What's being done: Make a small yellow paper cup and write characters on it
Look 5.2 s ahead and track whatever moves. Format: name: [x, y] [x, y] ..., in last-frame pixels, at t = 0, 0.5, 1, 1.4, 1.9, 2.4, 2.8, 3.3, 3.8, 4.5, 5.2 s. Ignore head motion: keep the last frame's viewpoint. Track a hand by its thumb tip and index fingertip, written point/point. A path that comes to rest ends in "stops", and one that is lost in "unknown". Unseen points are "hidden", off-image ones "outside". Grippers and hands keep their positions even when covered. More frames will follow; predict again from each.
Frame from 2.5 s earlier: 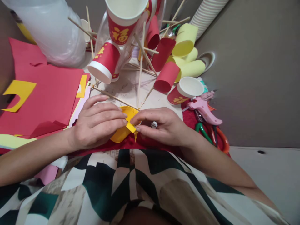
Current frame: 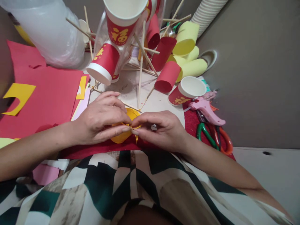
small yellow paper cup: [125, 126] [125, 126] [125, 126] [125, 126] [125, 126] [125, 126] [125, 126] [125, 126] [129, 127] [125, 142] [126, 151]
yellow paper strip with black characters: [124, 126] [124, 125] [125, 125] [127, 126] [130, 128] [128, 127] [128, 130] [128, 130] [130, 131] [122, 128] [122, 133]
left hand: [127, 129]/[128, 126] [126, 128]/[130, 127] [125, 127]/[131, 126] [122, 126]/[128, 129] [123, 137]/[126, 133] [127, 124]/[124, 129] [126, 130]/[124, 132] [124, 131]/[123, 132] [124, 135]/[123, 136] [120, 134]/[122, 129] [121, 141]/[123, 136]
right hand: [132, 130]/[132, 130] [131, 129]/[131, 129] [132, 129]/[130, 129] [132, 129]/[130, 128] [133, 129]/[129, 130] [132, 131]/[129, 132] [131, 132]/[128, 133] [132, 130]/[128, 133] [131, 136]/[130, 136] [135, 133]/[135, 131] [136, 139]/[136, 136]

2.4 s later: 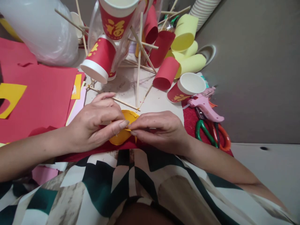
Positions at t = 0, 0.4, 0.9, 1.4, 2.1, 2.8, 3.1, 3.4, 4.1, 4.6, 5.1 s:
small yellow paper cup: [125, 128] [125, 128] [125, 128] [127, 128] [124, 145] [125, 154] [124, 153] [124, 142] [124, 146] stops
yellow paper strip with black characters: [127, 129] [127, 131] [127, 131] [129, 132] [120, 129] [120, 135] [120, 135] [117, 139] [117, 140] [128, 121] [132, 131]
left hand: [125, 126]/[122, 131] [124, 132]/[122, 134] [123, 133]/[122, 133] [122, 136]/[121, 138] [118, 136]/[120, 131] [120, 144]/[122, 139] [115, 142]/[118, 137] [114, 142]/[115, 144] [116, 143]/[127, 144] [114, 127]/[124, 124] [122, 134]/[123, 136]
right hand: [131, 132]/[128, 133] [130, 133]/[127, 135] [130, 132]/[127, 134] [130, 138]/[129, 137] [134, 134]/[134, 133] [136, 141]/[135, 137] [138, 143]/[139, 139] [139, 143]/[138, 144] [136, 137]/[137, 133] [132, 142]/[135, 140] [132, 144]/[136, 128]

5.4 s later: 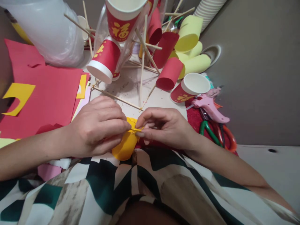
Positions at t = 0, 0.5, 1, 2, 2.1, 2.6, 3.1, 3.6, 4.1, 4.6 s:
left hand: [124, 135]/[128, 134] [127, 127]/[134, 128] [123, 129]/[131, 130] [129, 134]/[133, 132] [127, 132]/[133, 131] [125, 134]/[131, 133] [129, 134]/[135, 133] [129, 131]/[132, 132] [126, 133]/[136, 135] [124, 139]/[133, 138]
right hand: [134, 137]/[137, 129] [136, 135]/[136, 126] [137, 136]/[138, 132] [137, 134]/[138, 131] [137, 135]/[136, 131] [136, 133]/[135, 134] [136, 137]/[135, 135] [136, 134]/[134, 135] [137, 133]/[137, 137] [136, 138]/[136, 138]

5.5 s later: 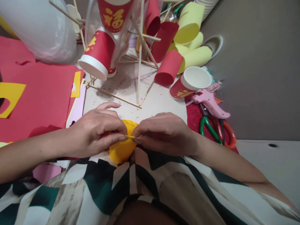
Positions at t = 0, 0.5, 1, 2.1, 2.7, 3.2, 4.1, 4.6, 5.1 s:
small yellow paper cup: [123, 143] [124, 141] [124, 136] [128, 155] [126, 153] stops
yellow paper strip with black characters: [129, 137] [122, 138] [129, 135] [125, 150] [126, 147] [126, 149] stops
left hand: [126, 136]/[123, 139] [124, 143]/[128, 143] [124, 137]/[122, 141] [121, 159]/[123, 149] [115, 149]/[122, 154] [114, 151]/[118, 154] [113, 159]/[119, 157] [118, 153]/[117, 152] [124, 153]/[122, 151]
right hand: [134, 140]/[135, 140] [134, 144]/[134, 143] [133, 142]/[134, 137] [145, 154]/[141, 153] [143, 151]/[141, 150] [143, 153]/[142, 151] [141, 153]/[143, 152] stops

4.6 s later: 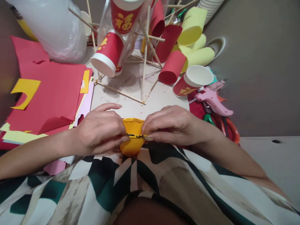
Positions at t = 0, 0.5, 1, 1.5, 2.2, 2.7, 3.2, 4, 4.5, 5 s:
small yellow paper cup: [132, 139] [133, 138] [134, 135] [133, 124] [128, 127] [126, 145] [122, 144] [123, 142] [125, 141] [125, 141]
yellow paper strip with black characters: [133, 136] [134, 136] [135, 135] [135, 133] [130, 126] [134, 126] [130, 127] [132, 127] stops
left hand: [125, 139]/[124, 138] [131, 138]/[129, 138] [125, 137]/[125, 138] [125, 136]/[123, 138] [124, 130]/[126, 128] [137, 132]/[135, 125] [127, 130]/[136, 129] [124, 125]/[128, 130] [130, 132]/[124, 131] [130, 129]/[130, 128]
right hand: [146, 139]/[147, 140] [147, 140]/[148, 141] [145, 138]/[146, 138] [145, 134]/[142, 133] [145, 128]/[142, 127] [143, 135]/[144, 127] [138, 135]/[137, 131] [138, 134]/[134, 128] [138, 136]/[133, 129] [139, 137]/[136, 131]

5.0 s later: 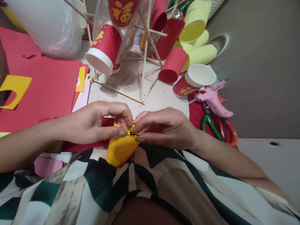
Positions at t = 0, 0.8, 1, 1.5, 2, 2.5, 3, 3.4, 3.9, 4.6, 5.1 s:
small yellow paper cup: [122, 146] [129, 137] [130, 124] [131, 122] [133, 123] [130, 136] [128, 148] [127, 141] [127, 142] [130, 145] [129, 145]
yellow paper strip with black characters: [130, 133] [134, 130] [132, 128] [131, 128] [133, 134] [129, 122] [129, 124] [133, 128] [130, 125] [133, 130] [129, 129]
left hand: [127, 133]/[127, 133] [128, 132]/[131, 133] [131, 131]/[133, 129] [129, 131]/[127, 128] [131, 138]/[132, 135] [118, 128]/[121, 128] [117, 124]/[122, 123] [130, 126]/[131, 123] [126, 125]/[125, 124] [131, 133]/[129, 133] [124, 126]/[129, 125]
right hand: [136, 141]/[133, 135] [137, 141]/[137, 135] [136, 131]/[137, 132] [136, 132]/[138, 133] [137, 134]/[138, 135] [153, 111]/[153, 105] [139, 130]/[140, 129] [137, 136]/[137, 130] [138, 129]/[135, 132] [137, 133]/[143, 141] [138, 134]/[143, 141]

